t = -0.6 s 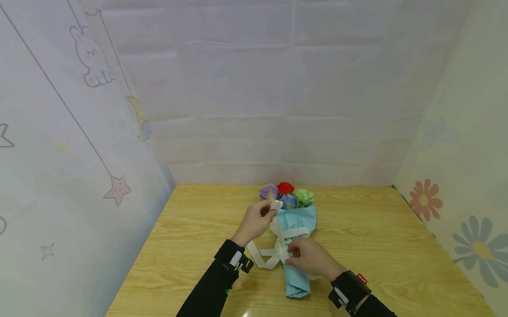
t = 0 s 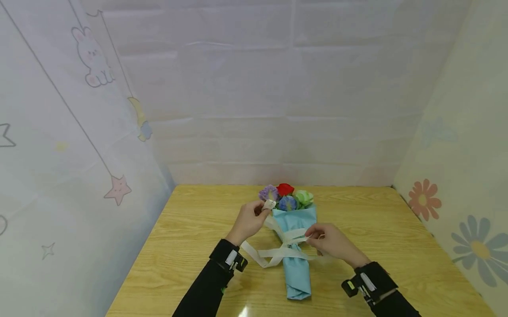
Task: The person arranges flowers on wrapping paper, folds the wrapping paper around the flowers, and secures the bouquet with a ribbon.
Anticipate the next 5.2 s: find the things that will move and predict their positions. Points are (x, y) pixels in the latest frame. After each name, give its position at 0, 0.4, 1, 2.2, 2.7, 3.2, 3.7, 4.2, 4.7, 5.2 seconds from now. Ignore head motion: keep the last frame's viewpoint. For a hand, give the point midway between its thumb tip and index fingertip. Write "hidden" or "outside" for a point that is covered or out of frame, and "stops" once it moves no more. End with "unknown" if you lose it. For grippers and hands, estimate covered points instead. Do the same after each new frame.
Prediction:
white ribbon: (286, 244) (287, 244) (289, 244) (287, 244) (294, 243) (302, 239) (296, 236) (293, 240) (293, 240) (298, 246)
left hand: (275, 213) (281, 214) (287, 217) (291, 218) (284, 219) (271, 219) (262, 217) (284, 215) (297, 233) (312, 240)
right hand: (311, 241) (308, 236) (308, 242) (301, 242) (311, 227) (327, 226) (336, 233) (311, 212) (308, 209) (305, 212)

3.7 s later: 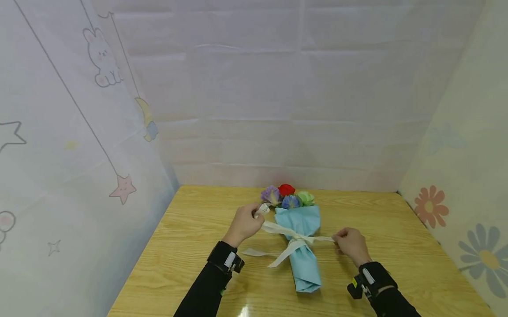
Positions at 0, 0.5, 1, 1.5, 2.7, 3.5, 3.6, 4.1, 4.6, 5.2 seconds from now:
white ribbon: (299, 240) (297, 243) (296, 243) (301, 250) (298, 244) (295, 235) (295, 235) (295, 240) stops
left hand: (265, 219) (288, 218) (301, 236) (315, 244) (294, 218) (270, 223) (267, 225) (256, 231) (243, 233) (238, 233)
right hand: (340, 238) (315, 216) (311, 212) (309, 215) (316, 252) (347, 222) (348, 224) (358, 238) (365, 246) (367, 242)

